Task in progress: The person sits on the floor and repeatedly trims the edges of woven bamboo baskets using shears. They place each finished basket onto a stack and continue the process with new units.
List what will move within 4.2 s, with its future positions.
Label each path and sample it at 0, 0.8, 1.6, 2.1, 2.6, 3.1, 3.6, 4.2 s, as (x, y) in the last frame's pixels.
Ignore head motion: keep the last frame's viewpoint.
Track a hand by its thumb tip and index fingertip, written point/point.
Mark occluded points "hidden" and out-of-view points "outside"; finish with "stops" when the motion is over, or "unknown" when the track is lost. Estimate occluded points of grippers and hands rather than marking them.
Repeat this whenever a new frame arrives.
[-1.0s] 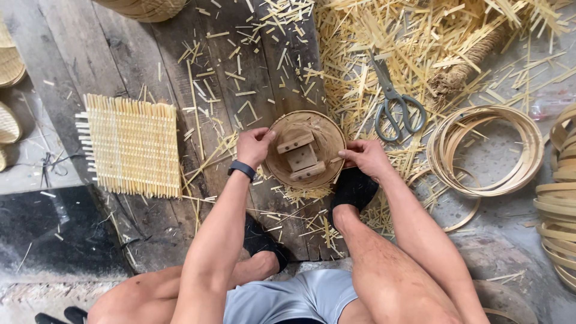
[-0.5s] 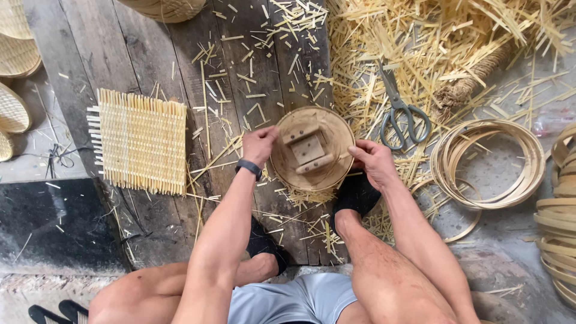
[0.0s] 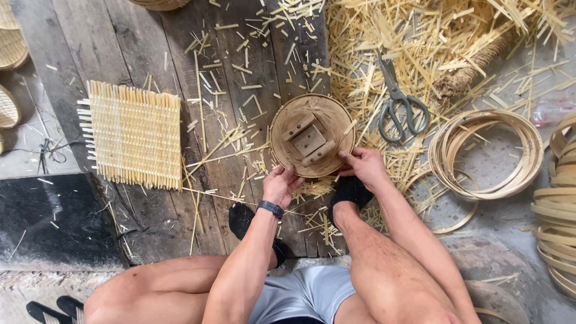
round wooden mold with handle: (311, 137) (331, 113) (375, 130) (346, 145) (305, 142) (264, 139) stops
round woven bamboo basket: (311, 136) (313, 104) (263, 95) (245, 116) (294, 121) (295, 100) (205, 33) outside
left hand: (290, 166)/(292, 162) (297, 130)/(293, 109) (210, 71)/(223, 107) (183, 85)/(202, 91) (256, 81)/(257, 91) (321, 144)/(325, 126) outside outside
right hand: (341, 152)/(343, 160) (309, 142)/(351, 94) (367, 135)/(356, 117) (372, 132)/(353, 127) (351, 141)/(346, 144) (350, 153)/(351, 150) (347, 147)/(348, 145) (344, 146)/(344, 143)

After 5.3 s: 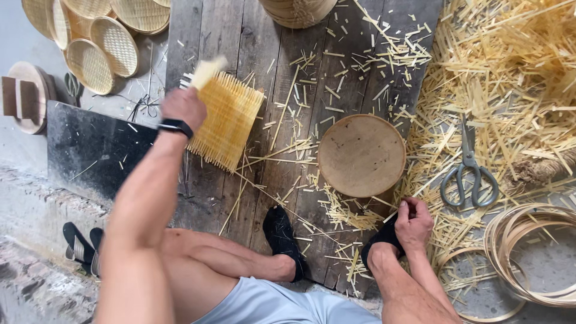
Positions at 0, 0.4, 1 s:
square woven bamboo mat: (205, 76) (363, 158) (374, 153)
left hand: (195, 93)/(193, 97) (330, 192)/(350, 182) (325, 150)/(319, 143)
right hand: (404, 203)/(406, 200) (425, 181)/(404, 175) (398, 172)/(408, 167)

